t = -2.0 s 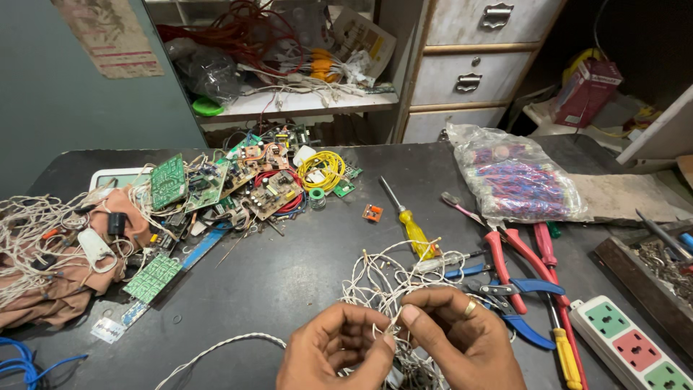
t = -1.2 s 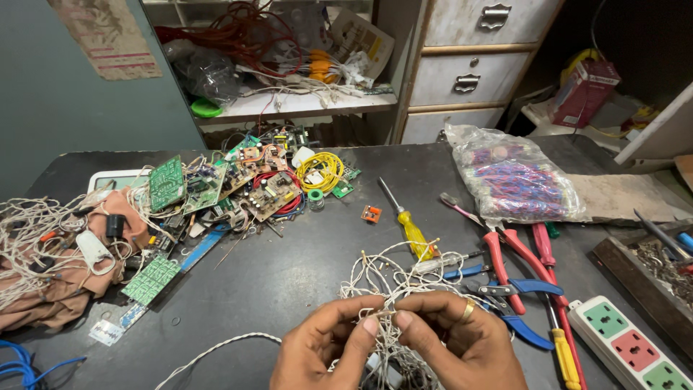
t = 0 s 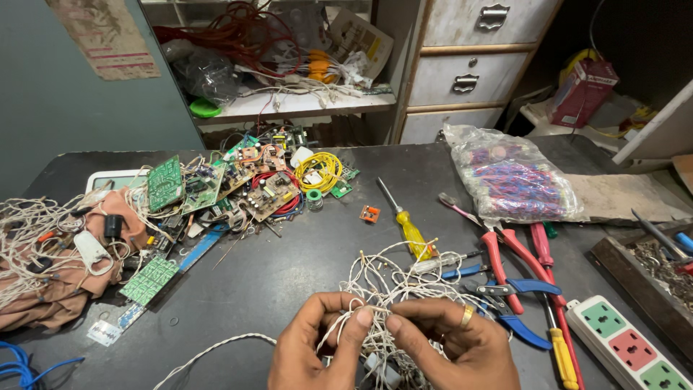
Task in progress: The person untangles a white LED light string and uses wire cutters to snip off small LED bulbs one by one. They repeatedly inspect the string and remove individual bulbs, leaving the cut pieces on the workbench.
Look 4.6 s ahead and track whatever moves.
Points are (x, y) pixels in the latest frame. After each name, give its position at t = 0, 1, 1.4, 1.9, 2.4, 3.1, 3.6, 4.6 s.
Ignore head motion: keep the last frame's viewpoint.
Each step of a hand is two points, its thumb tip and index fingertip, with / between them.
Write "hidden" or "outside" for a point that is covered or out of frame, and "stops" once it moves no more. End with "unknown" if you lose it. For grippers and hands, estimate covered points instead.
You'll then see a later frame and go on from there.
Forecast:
left hand: (367, 309)/(360, 305) (378, 314)/(378, 308) (371, 314)/(373, 303) (362, 304)/(365, 296) (358, 304)/(360, 295) (375, 319)/(372, 311) (367, 318)/(369, 310) (386, 328)/(386, 314)

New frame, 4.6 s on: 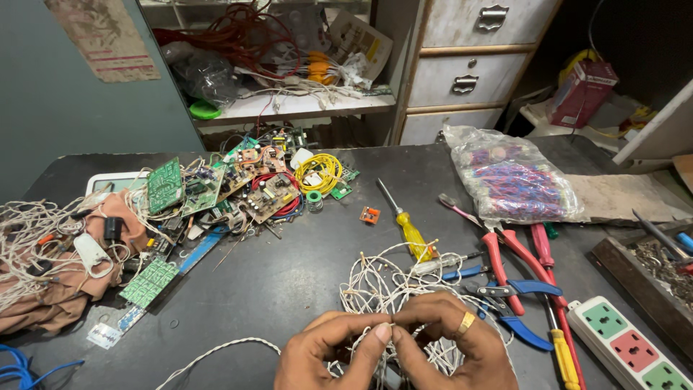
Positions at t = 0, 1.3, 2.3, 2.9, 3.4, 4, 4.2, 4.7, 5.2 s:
left hand: (385, 329)/(385, 315) (334, 305)/(335, 296) (298, 307)/(298, 292) (237, 321)/(207, 268) (275, 304)/(272, 332) (197, 294)/(206, 314) (200, 298)/(210, 319) (366, 338)/(359, 321) (219, 315)/(227, 329)
right hand: (397, 336)/(400, 321) (391, 341)/(389, 324) (414, 341)/(409, 307) (419, 317)/(415, 304) (419, 318)/(395, 338) (440, 320)/(429, 308) (439, 314)/(429, 309) (407, 335)/(398, 331) (427, 338)/(404, 316)

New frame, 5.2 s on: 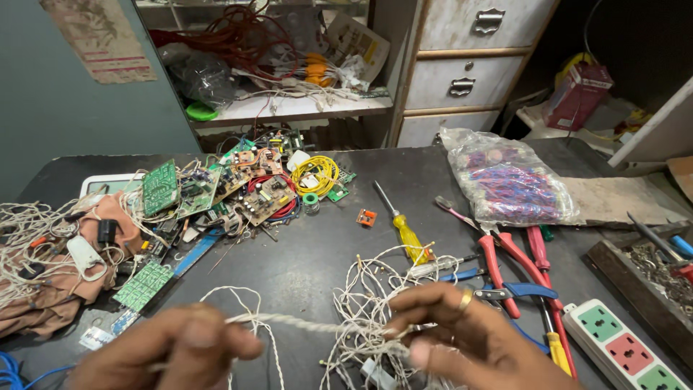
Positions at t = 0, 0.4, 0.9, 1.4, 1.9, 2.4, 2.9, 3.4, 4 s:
white LED light string: (377, 323) (385, 322) (375, 319) (378, 322) (382, 323) (380, 320) (380, 319) (383, 320) (351, 313)
left hand: (214, 318)/(222, 332) (142, 319)/(168, 343) (175, 306)/(170, 323) (375, 381)/(369, 330) (203, 310)/(202, 306) (170, 311)/(161, 308) (308, 345)/(293, 307) (342, 330)/(342, 316) (290, 332)/(289, 314)
right hand: (422, 340)/(399, 318) (383, 364)/(368, 348) (389, 337)/(373, 335) (409, 327)/(390, 318) (486, 262)/(456, 328) (446, 304)/(443, 317) (438, 321)/(431, 318) (416, 333)/(418, 312) (388, 332)/(391, 312)

